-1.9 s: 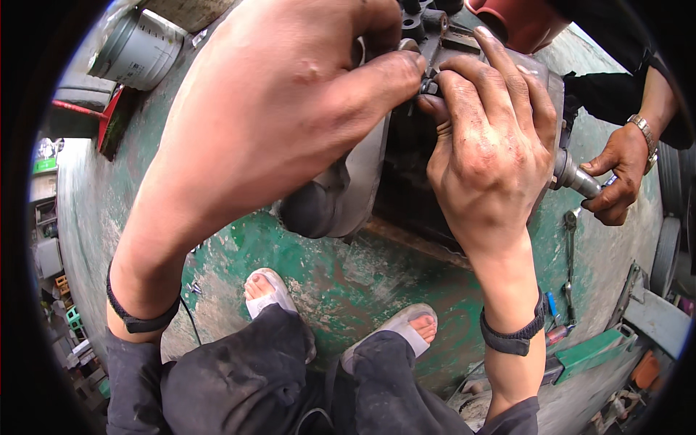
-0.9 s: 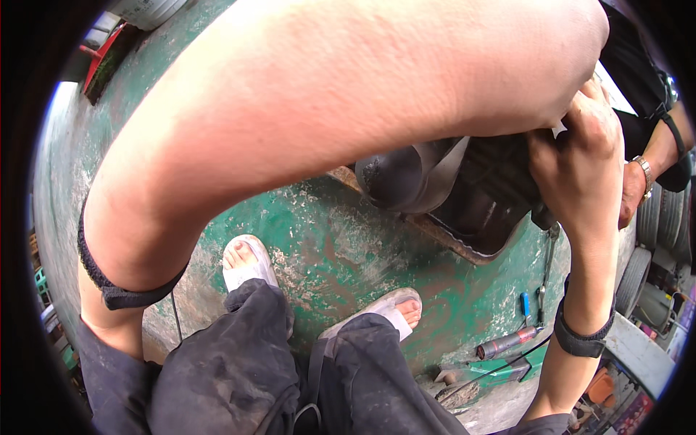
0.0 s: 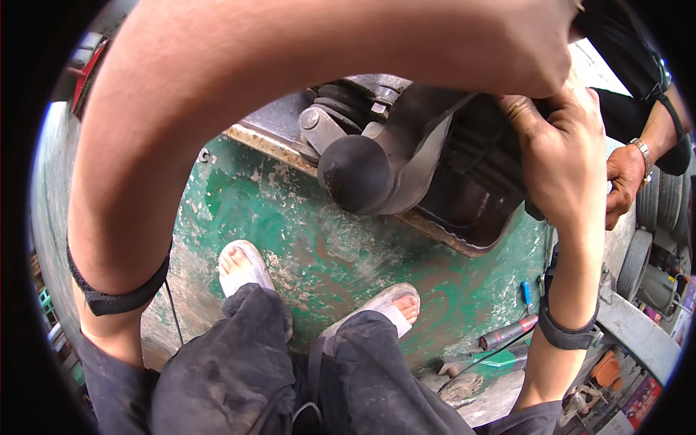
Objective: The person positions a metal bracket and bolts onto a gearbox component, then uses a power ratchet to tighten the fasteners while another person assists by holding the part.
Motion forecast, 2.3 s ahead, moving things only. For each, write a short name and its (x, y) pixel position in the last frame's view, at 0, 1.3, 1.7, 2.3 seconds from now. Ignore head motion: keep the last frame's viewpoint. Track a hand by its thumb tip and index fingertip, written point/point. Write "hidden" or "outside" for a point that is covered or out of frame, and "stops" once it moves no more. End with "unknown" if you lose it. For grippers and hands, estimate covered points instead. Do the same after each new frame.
left hand: (550, 94)/(526, 56) (459, 85)/(481, 37) (443, 78)/(472, 38) (450, 88)/(476, 38)
right hand: (501, 86)/(507, 64) (516, 179)/(549, 169) (501, 110)/(514, 72) (487, 95)/(501, 70)

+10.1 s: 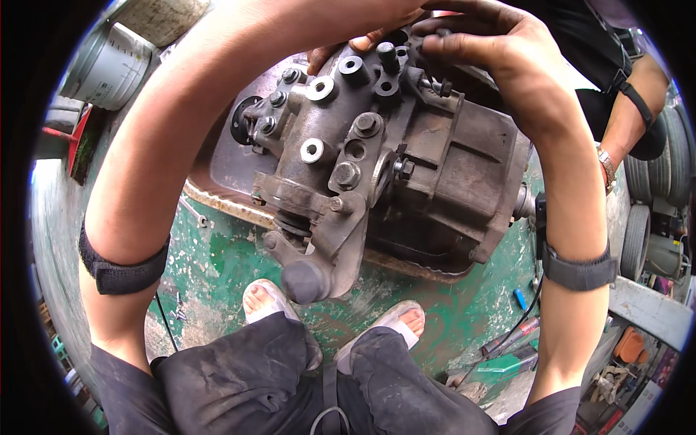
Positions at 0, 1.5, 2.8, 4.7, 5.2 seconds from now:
left hand: outside (405, 42)/(355, 29) (455, 49)/(423, 49) (433, 36)/(394, 33) unknown
right hand: (431, 42)/(420, 15) (448, 96)/(458, 75) (442, 92)/(451, 67) (438, 88)/(457, 73) (491, 302)/(504, 298)

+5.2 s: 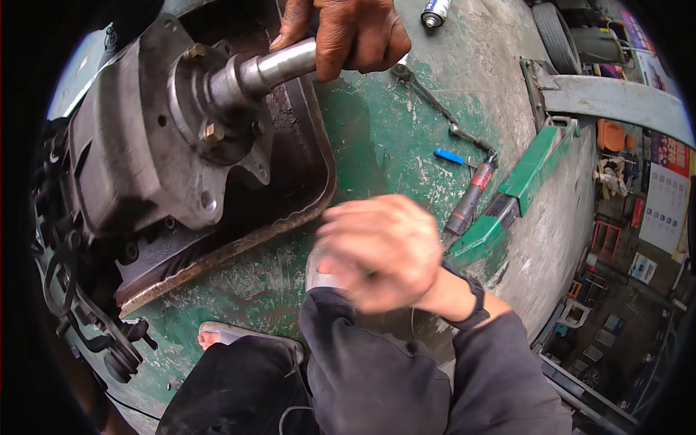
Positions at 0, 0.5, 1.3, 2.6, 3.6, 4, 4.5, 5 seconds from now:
metal ring bracket: (60, 281) (60, 281) (60, 281) (60, 281) (60, 281) (60, 281) (66, 269) (64, 267)
dark hex bolt: (69, 257) (69, 257) (69, 257) (69, 257) (69, 257) (69, 257) (69, 257) (74, 240)
red cordless power ratchet: (471, 197) (471, 201) (354, 360) (326, 375) (296, 284) (289, 291) (253, 277) (258, 253)
right hand: (327, 239)/(338, 224) (466, 186)/(476, 190) (365, 377)/(313, 345) outside/(314, 425) (308, 367)/(279, 338) (306, 365)/(264, 328) (251, 352)/(219, 308) (251, 326)/(218, 276)

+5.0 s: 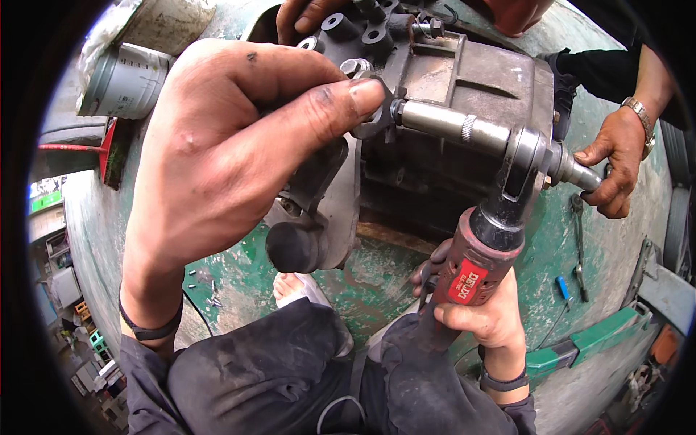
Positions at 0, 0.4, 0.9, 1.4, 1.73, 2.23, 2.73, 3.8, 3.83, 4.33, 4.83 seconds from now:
metal ring bracket: (375, 113) (378, 110) (372, 99) (376, 93) (379, 89) (375, 95) (372, 103) (371, 105) (373, 105) (369, 114) (343, 133)
black wire-loop bracket: (430, 10) (430, 10) (430, 10) (430, 10) (430, 10) (430, 10) (430, 10) (430, 10) (430, 10) (430, 10) (450, 18)
red cordless power ratchet: (474, 266) (480, 257) (477, 278) (470, 264) (469, 264) (464, 266) (460, 267) (449, 254) (447, 256) (507, 297) (607, 235)
left hand: (364, 104)/(344, 112) (360, 97)/(349, 115) (360, 108)/(339, 135) (361, 108)/(343, 130) (370, 100)/(346, 122) (361, 107)/(334, 141) (359, 107)/(332, 143) (345, 94)/(319, 137) (348, 95)/(319, 137) (340, 82)/(326, 121) outside
right hand: (438, 313)/(433, 258) (444, 307)/(443, 245) (441, 340)/(421, 272) (442, 313)/(426, 248) (443, 313)/(428, 256) (436, 314)/(420, 259) (429, 316)/(415, 266) (425, 291)/(411, 240) (423, 291)/(408, 238) (458, 349)/(461, 285) (608, 309)/(564, 227)

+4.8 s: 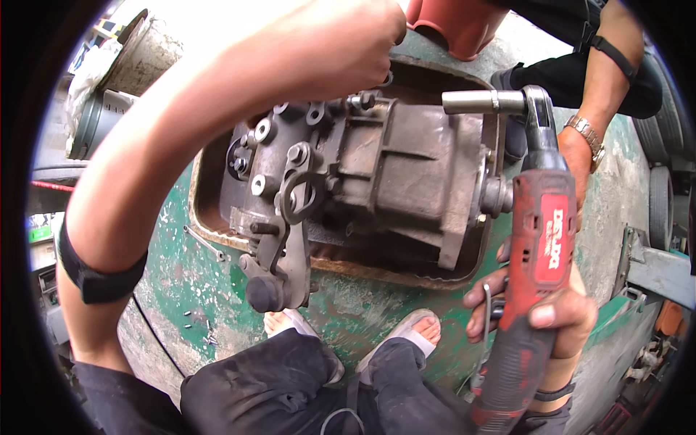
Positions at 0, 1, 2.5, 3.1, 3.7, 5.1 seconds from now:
black wire-loop bracket: (386, 76) (349, 58) hidden (369, 67) (366, 64) (363, 63)
red cordless power ratchet: (538, 256) (457, 254) (462, 247) (421, 257) (409, 255) (402, 253)
left hand: (372, 57)/(373, 46) (311, 70)/(311, 62) (369, 100)/(368, 100) (354, 72)/(346, 53) (350, 75)/(328, 64) (349, 70)/(315, 72)
right hand: (539, 321)/(500, 252) (448, 305)/(417, 256) (463, 288)/(419, 237) (403, 304)/(376, 278) (378, 297)/(366, 284) (366, 300)/(364, 279)

